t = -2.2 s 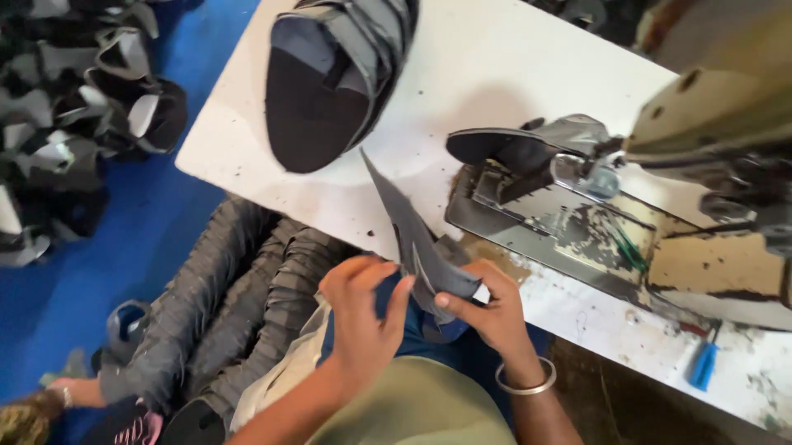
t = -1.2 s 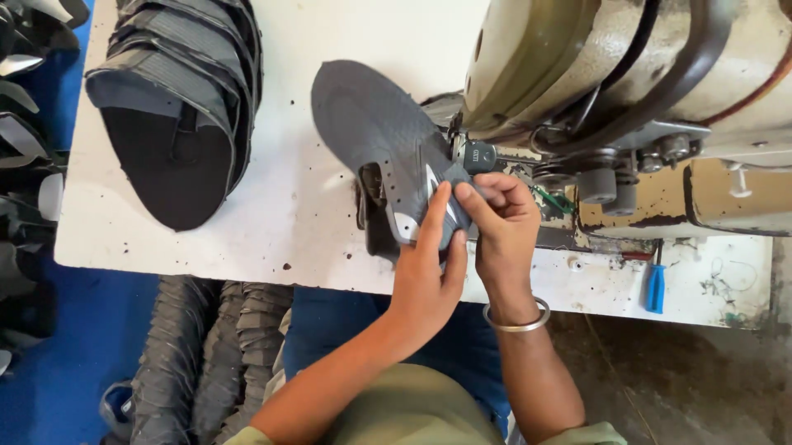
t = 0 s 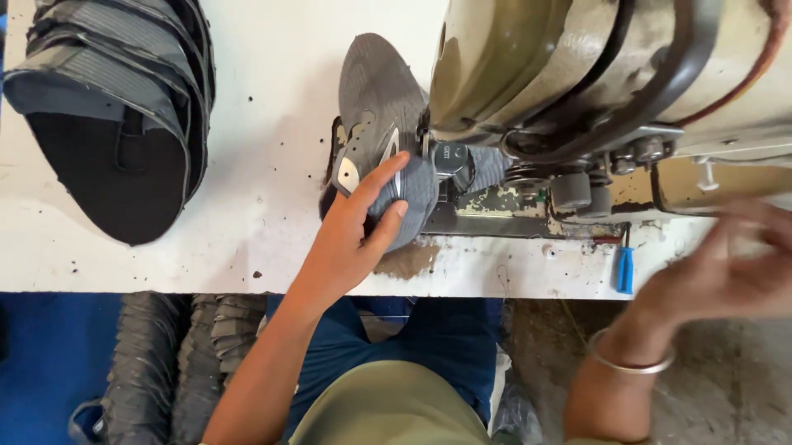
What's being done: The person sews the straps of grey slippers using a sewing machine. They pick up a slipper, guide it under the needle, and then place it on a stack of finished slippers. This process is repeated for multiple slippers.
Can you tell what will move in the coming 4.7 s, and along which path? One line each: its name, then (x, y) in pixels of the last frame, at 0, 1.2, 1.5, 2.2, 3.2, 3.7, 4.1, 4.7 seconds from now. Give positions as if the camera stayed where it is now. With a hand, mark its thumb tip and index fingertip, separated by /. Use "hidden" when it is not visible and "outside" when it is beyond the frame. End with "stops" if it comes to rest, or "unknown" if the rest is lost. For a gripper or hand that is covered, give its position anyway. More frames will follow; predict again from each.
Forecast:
grey slipper upper: (384, 148) (402, 175) (400, 166) (401, 137) (391, 138) (386, 152) (385, 112) (392, 104)
left hand: (403, 210)/(404, 159) (393, 206)/(385, 160) (390, 172)/(381, 128) (368, 176)/(360, 130) (399, 142)/(367, 89) (391, 167)/(363, 125) (408, 83)/(431, 42) (166, 163)/(145, 151)

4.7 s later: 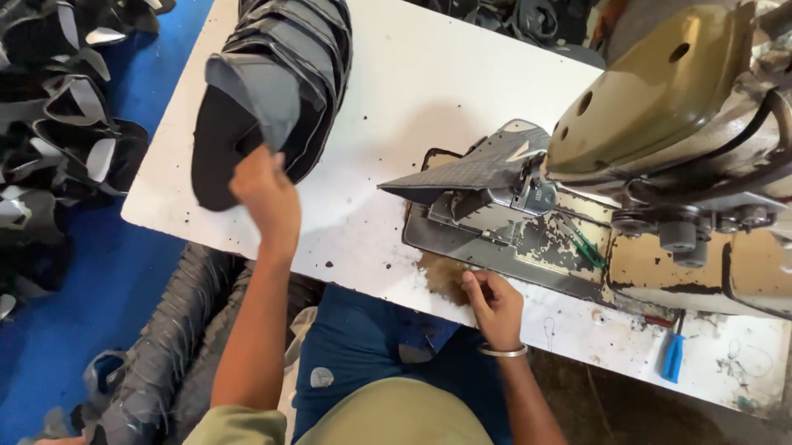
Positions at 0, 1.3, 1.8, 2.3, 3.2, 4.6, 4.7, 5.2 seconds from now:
grey slipper upper: (245, 124) (442, 230) (486, 185) (506, 203) (495, 158) (500, 202) stops
left hand: (283, 160)/(272, 146) (499, 310)/(510, 278) (504, 243)/(503, 201) (505, 219)/(512, 182) (511, 223)/(522, 179) (490, 193)/(499, 167) (492, 184)/(500, 158) (466, 254)/(483, 224)
right hand: (468, 278)/(468, 282) (495, 276)/(496, 254) (521, 232)/(542, 232) unknown

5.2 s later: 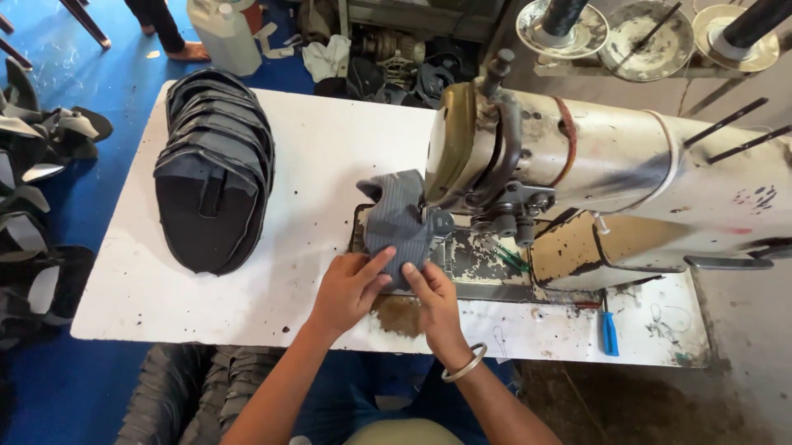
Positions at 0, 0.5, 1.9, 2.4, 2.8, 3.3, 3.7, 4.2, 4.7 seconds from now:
grey slipper upper: (398, 229) (398, 233) (396, 199) stops
grey slipper upper: hidden hidden hidden hidden hidden (160, 269) (200, 327) (363, 322) (357, 298)
stack of grey slipper uppers: (215, 171) (215, 171) (215, 171) (216, 162) (188, 217) (195, 212) stops
left hand: (388, 280)/(392, 251) (401, 255)/(398, 217) (411, 177)/(421, 160) (252, 110)/(234, 88) (221, 173)/(198, 154) (226, 253)/(206, 233) (283, 330)/(261, 294) (342, 372)/(300, 338) (397, 360)/(394, 337)
right hand: (411, 269)/(401, 265) (419, 269)/(408, 265) (414, 304)/(417, 306) (412, 300)/(416, 305) (411, 302)/(416, 305) (406, 299)/(413, 303) (397, 316)/(405, 299) (377, 349)/(381, 329) (408, 338)/(401, 327)

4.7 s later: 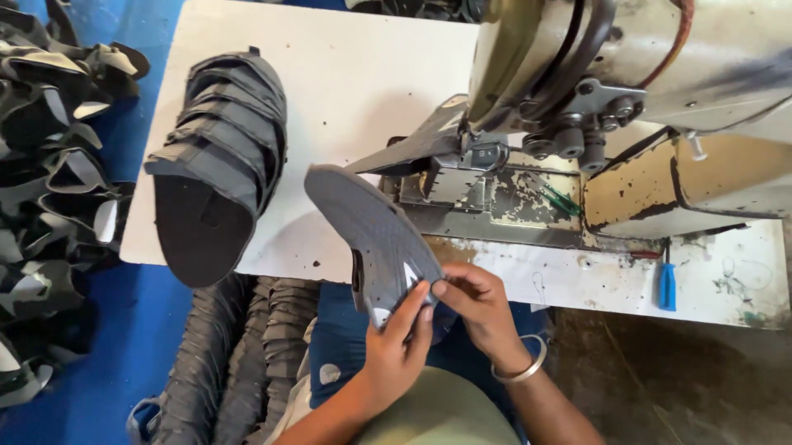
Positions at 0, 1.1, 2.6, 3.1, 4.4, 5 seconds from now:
grey slipper upper: (386, 247) (440, 176) (444, 197) (445, 193) (441, 171) (435, 168)
left hand: (427, 312)/(424, 288) (446, 191)/(446, 155) (437, 228)/(439, 191) (438, 192)/(439, 157) (459, 180)/(454, 139) (451, 184)/(434, 148)
right hand: (439, 291)/(433, 280) (790, 247)/outside (475, 216)/(464, 198) (464, 223)/(456, 204) (462, 230)/(451, 217) (470, 206)/(452, 203)

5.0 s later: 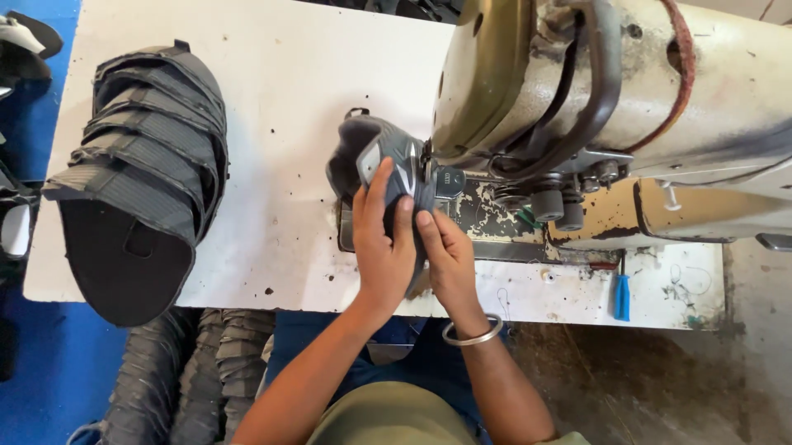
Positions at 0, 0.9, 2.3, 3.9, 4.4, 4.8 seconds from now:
grey slipper upper: (390, 179) (401, 164) (401, 164) (401, 164) (401, 164) hidden
grey slipper upper: hidden (124, 246) (357, 310) (403, 198) (400, 191) (403, 174)
left hand: (406, 201)/(387, 162) (191, 212)/(131, 214) (355, 364)/(350, 317) (408, 201)/(413, 165) (410, 217)/(413, 175) (420, 211)/(425, 168)
right hand: (428, 219)/(410, 214) (423, 269)/(426, 270) (384, 351)/(377, 329) unknown

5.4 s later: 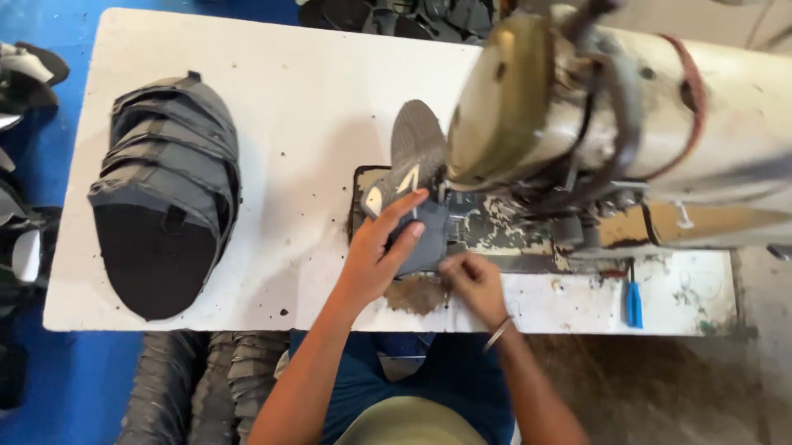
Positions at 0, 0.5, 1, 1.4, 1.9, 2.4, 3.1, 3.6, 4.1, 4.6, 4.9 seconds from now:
grey slipper upper: (411, 192) (406, 227) (403, 231) (407, 225) (410, 217) (412, 230) (409, 229) (405, 208) (403, 213) (398, 218) (405, 220)
left hand: (419, 231)/(420, 197) (404, 225)/(406, 194) (393, 220)/(396, 191) (400, 218)/(404, 190) (412, 225)/(414, 195) (411, 266)/(407, 231) (399, 229)/(397, 199) (403, 268)/(400, 233) (405, 243)/(392, 197) (400, 222)/(374, 188) (416, 250)/(395, 221)
right hand: (450, 265)/(451, 267) (428, 289)/(438, 292) (430, 291)/(442, 294) (433, 285)/(445, 290) (438, 276)/(449, 282) (446, 235)/(430, 221) (438, 256)/(425, 232) (428, 261)/(418, 257) (435, 252)/(420, 240) (431, 262)/(428, 273) (438, 244)/(424, 237)

